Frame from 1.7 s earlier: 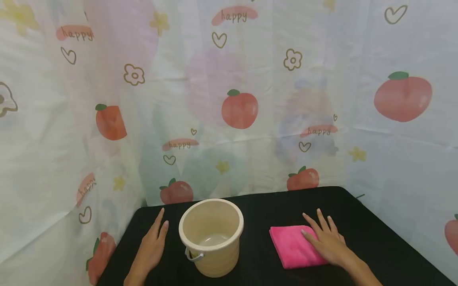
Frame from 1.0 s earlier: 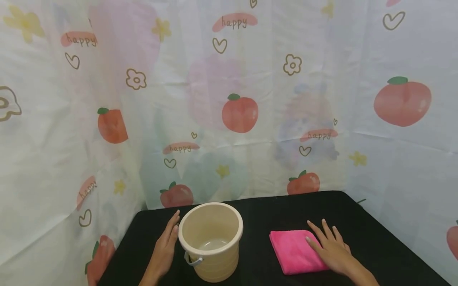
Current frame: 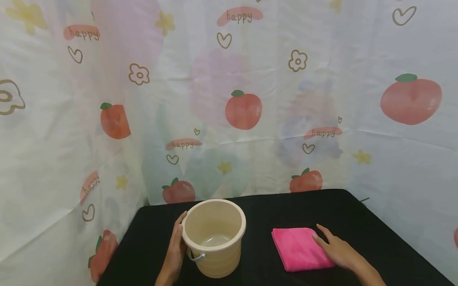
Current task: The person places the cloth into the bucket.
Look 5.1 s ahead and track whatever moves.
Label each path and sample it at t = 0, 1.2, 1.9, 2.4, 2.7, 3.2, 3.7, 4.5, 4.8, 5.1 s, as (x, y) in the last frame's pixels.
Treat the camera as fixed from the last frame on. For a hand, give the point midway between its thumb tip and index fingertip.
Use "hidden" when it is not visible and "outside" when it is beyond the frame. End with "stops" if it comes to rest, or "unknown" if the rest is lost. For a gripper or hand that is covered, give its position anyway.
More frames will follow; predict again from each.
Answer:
pink folded cloth: (301, 249) (301, 248) (300, 249) (299, 250) (300, 249) (301, 246) (302, 244) (305, 240) (307, 237) (307, 236)
right hand: (321, 228) (315, 233) (311, 235) (311, 232) (311, 231) (313, 228) (313, 226) (319, 222) (319, 219) (320, 218)

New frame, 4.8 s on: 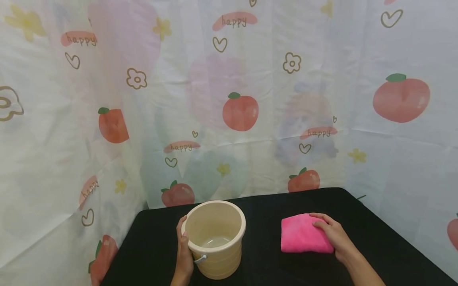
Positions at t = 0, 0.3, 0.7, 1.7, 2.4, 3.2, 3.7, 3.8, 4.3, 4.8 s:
pink folded cloth: (306, 234) (306, 233) (307, 231) (307, 218) (308, 208) (286, 208) (269, 210) (264, 211) (245, 215) (235, 218)
right hand: (318, 217) (318, 215) (319, 212) (324, 201) (329, 193) (306, 190) (289, 193) (283, 193) (266, 198) (254, 202)

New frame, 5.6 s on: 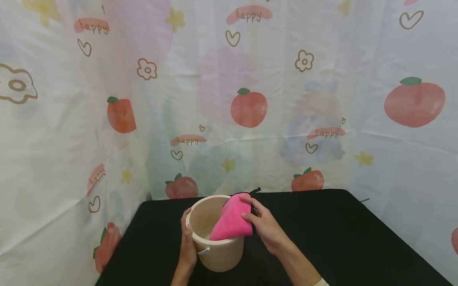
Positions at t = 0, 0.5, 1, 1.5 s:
right hand: (249, 204) (246, 206) (242, 208) (237, 212)

